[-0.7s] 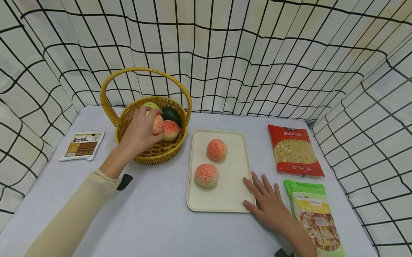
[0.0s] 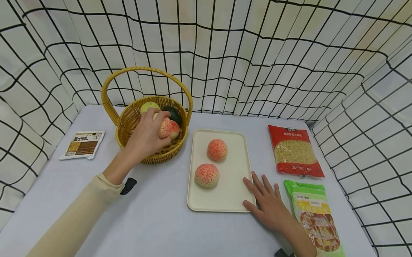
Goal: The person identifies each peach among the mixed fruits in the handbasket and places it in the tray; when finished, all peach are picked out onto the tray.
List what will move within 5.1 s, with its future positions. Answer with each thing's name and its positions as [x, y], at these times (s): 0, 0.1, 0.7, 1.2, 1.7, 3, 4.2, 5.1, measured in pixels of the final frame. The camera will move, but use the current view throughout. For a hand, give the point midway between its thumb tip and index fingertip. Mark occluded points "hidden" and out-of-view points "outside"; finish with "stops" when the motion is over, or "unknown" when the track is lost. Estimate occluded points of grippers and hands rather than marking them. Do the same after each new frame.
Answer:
pink and pale yellow peach: [163, 128] [165, 128] [172, 130] [182, 133] [193, 135] [233, 151] [238, 175] [237, 182]
left hand: [164, 127] [164, 128] [170, 130] [180, 132] [192, 135] [231, 151] [236, 175] [233, 183]

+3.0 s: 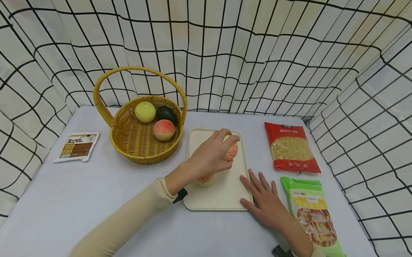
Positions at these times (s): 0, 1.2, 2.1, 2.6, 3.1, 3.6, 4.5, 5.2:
pink and pale yellow peach: [229, 149] [234, 173] [233, 180] [233, 180] [234, 180] [236, 178] [236, 172] [237, 172]
left hand: [227, 150] [232, 173] [230, 181] [230, 182] [232, 182] [232, 179] [230, 171] [230, 172]

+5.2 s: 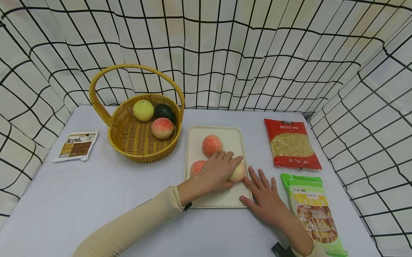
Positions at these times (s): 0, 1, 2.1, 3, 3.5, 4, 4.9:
left hand: [229, 170] [225, 170] [225, 161] [182, 127] [165, 122] [159, 121] [158, 124]

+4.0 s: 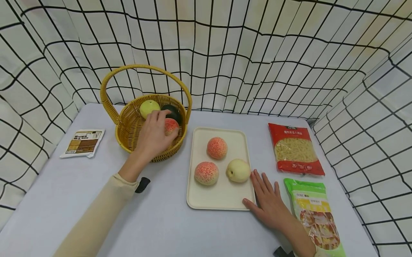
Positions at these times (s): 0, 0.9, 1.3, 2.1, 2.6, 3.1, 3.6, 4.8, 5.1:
red speckled peach: [169, 128] [170, 128] [170, 128] [170, 133] [170, 133] [169, 130] [170, 128] [188, 130] [197, 131]
left hand: [166, 121] [165, 124] [165, 126] [167, 130] [167, 131] [167, 129] [167, 126] [188, 129] [197, 130]

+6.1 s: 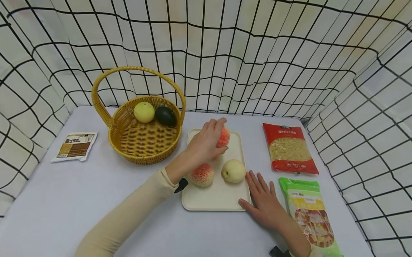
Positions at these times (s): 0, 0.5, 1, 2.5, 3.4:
red speckled peach: [220, 136] [227, 140] [231, 143] [234, 150] [234, 150]
left hand: [219, 134] [225, 139] [229, 142] [229, 151] [227, 149]

